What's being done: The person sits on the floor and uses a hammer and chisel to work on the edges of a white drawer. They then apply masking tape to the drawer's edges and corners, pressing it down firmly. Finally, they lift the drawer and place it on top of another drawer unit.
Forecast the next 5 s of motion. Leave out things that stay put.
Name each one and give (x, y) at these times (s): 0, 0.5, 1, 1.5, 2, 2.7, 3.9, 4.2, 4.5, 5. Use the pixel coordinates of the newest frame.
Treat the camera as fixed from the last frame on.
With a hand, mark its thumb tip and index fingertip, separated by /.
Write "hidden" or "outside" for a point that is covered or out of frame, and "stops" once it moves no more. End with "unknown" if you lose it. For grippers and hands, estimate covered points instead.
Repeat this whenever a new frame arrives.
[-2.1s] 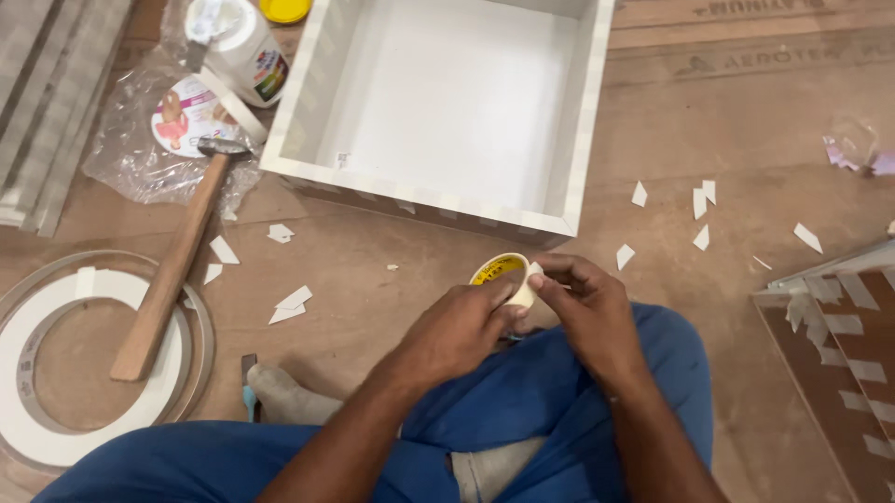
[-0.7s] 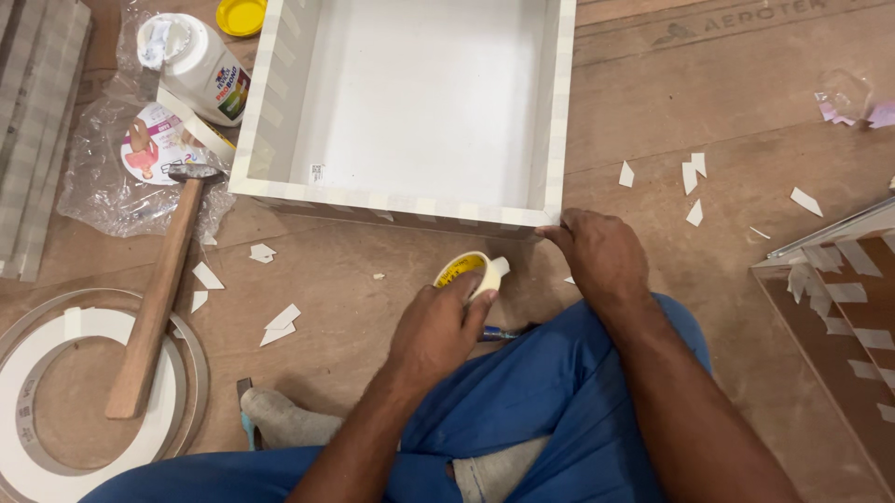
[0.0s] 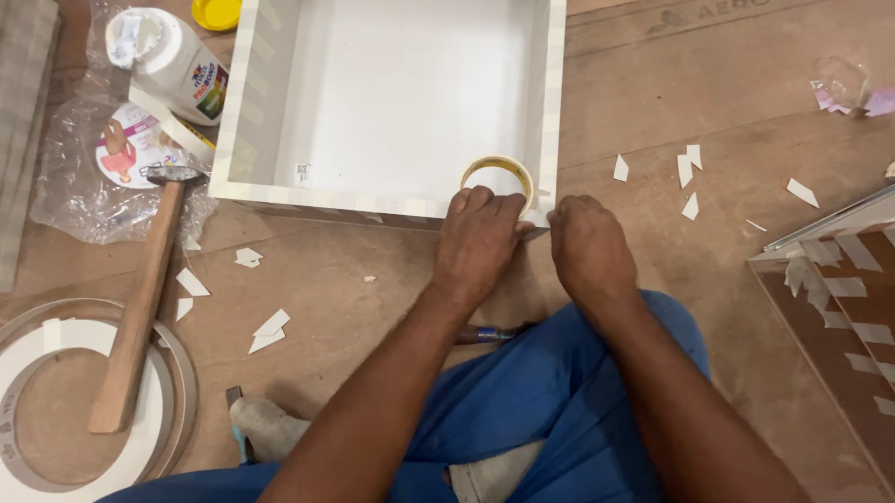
masking tape roll with yellow core: (498, 186) (491, 181) (456, 236) (505, 277) (498, 250) (505, 250) hidden hidden hidden (397, 278)
white drawer with taped white edges: (406, 84) (406, 84) (406, 84) (406, 84) (406, 84) (406, 84) (382, 81) stops
left hand: (533, 228)/(519, 211) (528, 218)/(510, 187) (484, 263)/(475, 261) (528, 307)/(510, 283) (513, 252)/(501, 245) (519, 252)/(509, 239) (457, 243)/(438, 265) (452, 244)/(435, 258) (451, 243)/(438, 255) (416, 269)/(414, 288)
right hand: (553, 211)/(560, 221) (563, 211)/(559, 224) (544, 225)/(559, 211) (580, 222)/(574, 238) (580, 181)/(580, 187) (550, 188)/(548, 194) (476, 253)/(493, 205) (466, 242)/(498, 215) (462, 242)/(503, 211) (494, 259)/(539, 189)

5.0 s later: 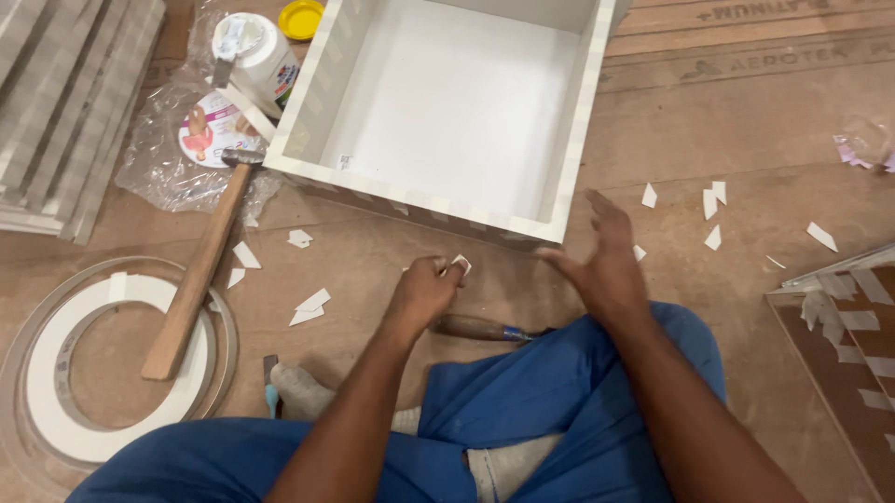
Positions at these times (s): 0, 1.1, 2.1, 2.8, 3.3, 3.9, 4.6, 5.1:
masking tape roll with yellow core: (445, 270) (486, 254) (385, 207) (523, 276) (513, 276) (513, 290) (493, 263) (498, 271)
white drawer with taped white edges: (456, 87) (473, 89) (515, 86) stops
left hand: (463, 262)/(458, 282) (532, 243)/(499, 248) (459, 188)/(403, 184) (542, 297)/(549, 291) (527, 294)/(538, 287) (523, 291)/(530, 288) (502, 255)/(497, 263) (510, 267)/(513, 276)
right hand: (538, 257)/(585, 198) (569, 264)/(559, 222) (571, 185)/(593, 163) (526, 267)/(518, 248) (517, 273)/(518, 241) (517, 273)/(522, 268) (504, 185)/(508, 179) (495, 202)/(500, 196)

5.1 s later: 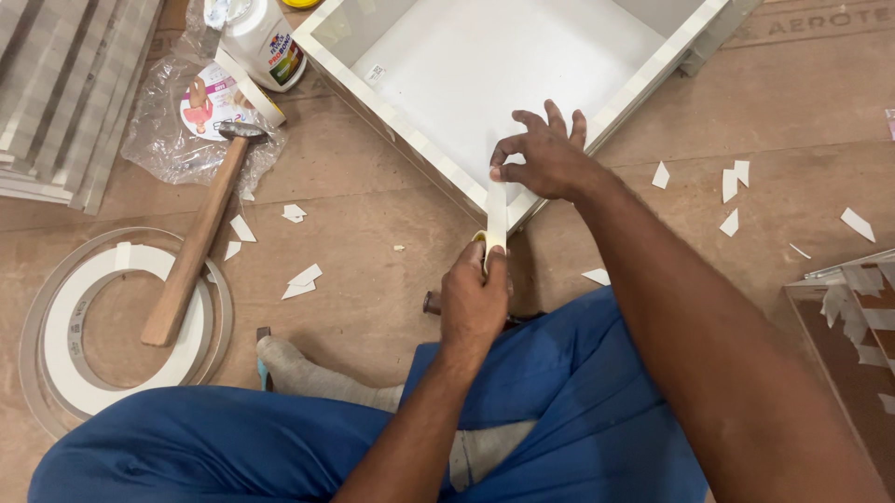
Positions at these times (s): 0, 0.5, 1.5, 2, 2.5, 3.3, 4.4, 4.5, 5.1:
masking tape roll with yellow core: (487, 251) (482, 256) (495, 310) (510, 307) (528, 290) (565, 288) (510, 271) (521, 262) (503, 268)
white drawer with taped white edges: (506, 59) (506, 59) (506, 59) (506, 59) (506, 59) (491, 84) (481, 78) stops
left hand: (499, 248)/(503, 257) (495, 254)/(500, 269) (502, 265)/(514, 291) (511, 256)/(518, 289) (514, 250)/(529, 277) (553, 252)/(564, 271) (535, 274)/(541, 288) (549, 269)/(553, 282) (532, 275)/(534, 276)
right hand: (491, 180)/(498, 174) (487, 193)/(488, 190) (494, 263)/(515, 202) (493, 254)/(516, 205) (511, 252)/(512, 211) (518, 236)/(514, 203) (543, 208)/(544, 202) (618, 139)/(641, 93) (531, 229)/(537, 244)

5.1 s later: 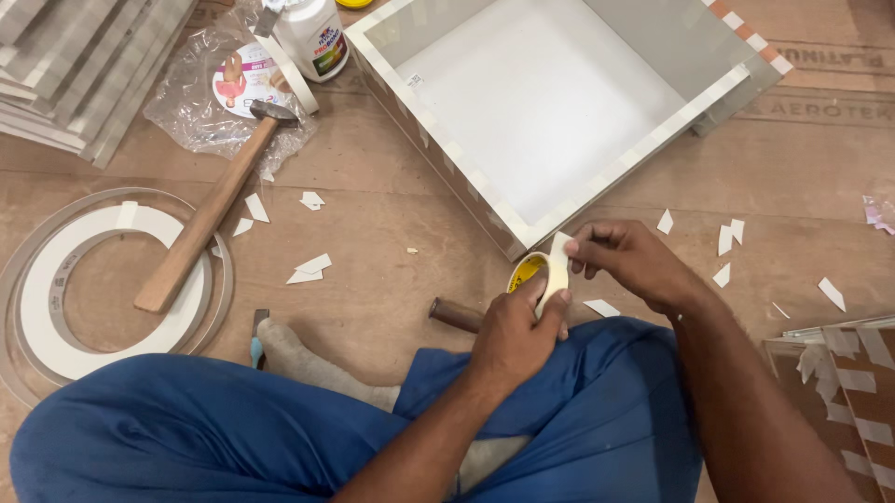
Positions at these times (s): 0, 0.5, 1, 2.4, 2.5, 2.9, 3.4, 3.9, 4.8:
masking tape roll with yellow core: (537, 281) (514, 279) (521, 289) (473, 262) (472, 262) (476, 259) (466, 268) (480, 309) (501, 302)
left hand: (567, 292)/(565, 293) (568, 301)/(557, 304) (573, 313)/(558, 317) (537, 290)/(529, 300) (536, 290)/(527, 298) (534, 291)/(527, 303) (530, 290)/(523, 294) (507, 275)/(495, 299) (501, 258)/(484, 278)
right hand: (566, 247)/(567, 263) (560, 251)/(549, 235) (560, 263)/(552, 254) (534, 198)/(554, 204) (536, 201)/(554, 204) (543, 216)/(552, 213) (530, 190)/(534, 175) (530, 279)/(536, 211) (529, 270)/(543, 207)

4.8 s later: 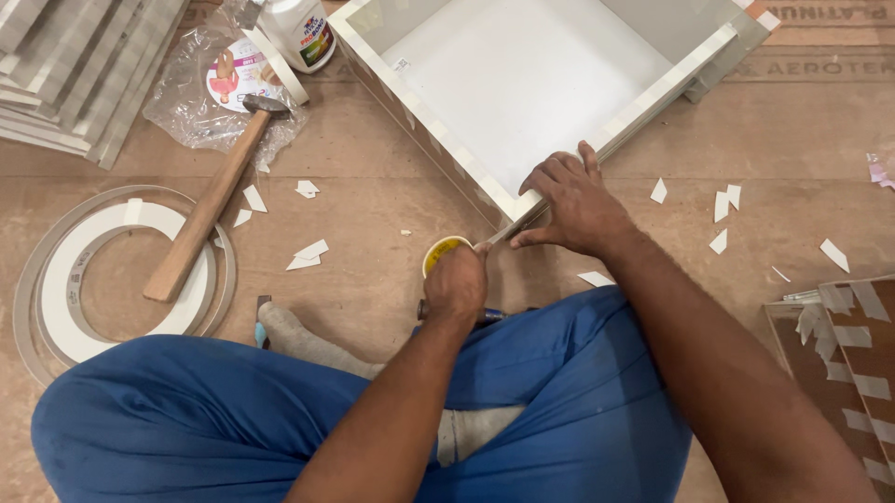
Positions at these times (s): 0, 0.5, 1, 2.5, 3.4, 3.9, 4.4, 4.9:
masking tape roll with yellow core: (449, 261) (443, 205) (431, 189) (318, 244) stops
white drawer with taped white edges: (529, 67) (529, 67) (532, 65) (538, 60) (538, 60) (538, 60) (545, 56) (536, 23)
chisel with wooden handle: (489, 316) (489, 316) (489, 316) (486, 304) (323, 239) (332, 232) stops
left hand: (488, 245)/(474, 266) (481, 210)/(460, 224) (478, 210)/(462, 220) (455, 310)/(469, 286) (349, 253)/(336, 248) (436, 234)/(425, 230) (395, 156)/(439, 99) (441, 123)/(446, 95)
right hand: (514, 253)/(525, 192) (491, 226)/(515, 190) (485, 210)/(500, 183) (495, 182)/(527, 138) (571, 196)/(595, 180) (611, 134)/(625, 134) (523, 185)/(598, 168) (569, 145)/(613, 108)

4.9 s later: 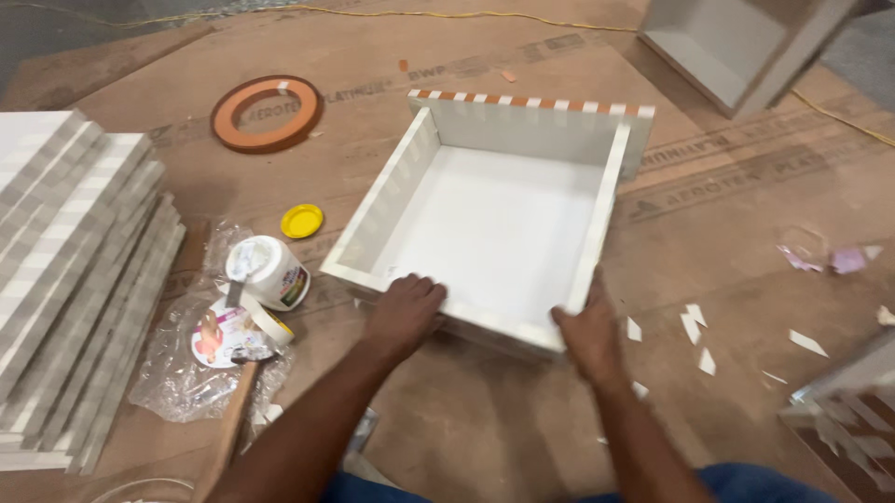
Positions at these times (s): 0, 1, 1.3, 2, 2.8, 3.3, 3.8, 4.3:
white drawer with taped white edges: (487, 217) (415, 78) (418, 95) (438, 78) stops
drawer with bare plywood edges and taped orange front: (741, 39) (741, 39) (741, 39) (735, 15) (690, 141) (654, 204) (520, 266) (554, 295)
left hand: (436, 323)/(434, 300) (421, 144)/(407, 139) (467, 116)/(451, 121) (465, 140)/(449, 145) (508, 111)/(485, 103) (519, 231)/(501, 223) (406, 292)/(389, 292) (428, 289)/(408, 288)
right hand: (555, 313)/(578, 270) (642, 113)/(644, 126) (779, 17)/(762, 47) outside (760, 83)/(759, 47) (754, 134)/(722, 91) (578, 166)/(567, 148) (574, 204)/(577, 180)

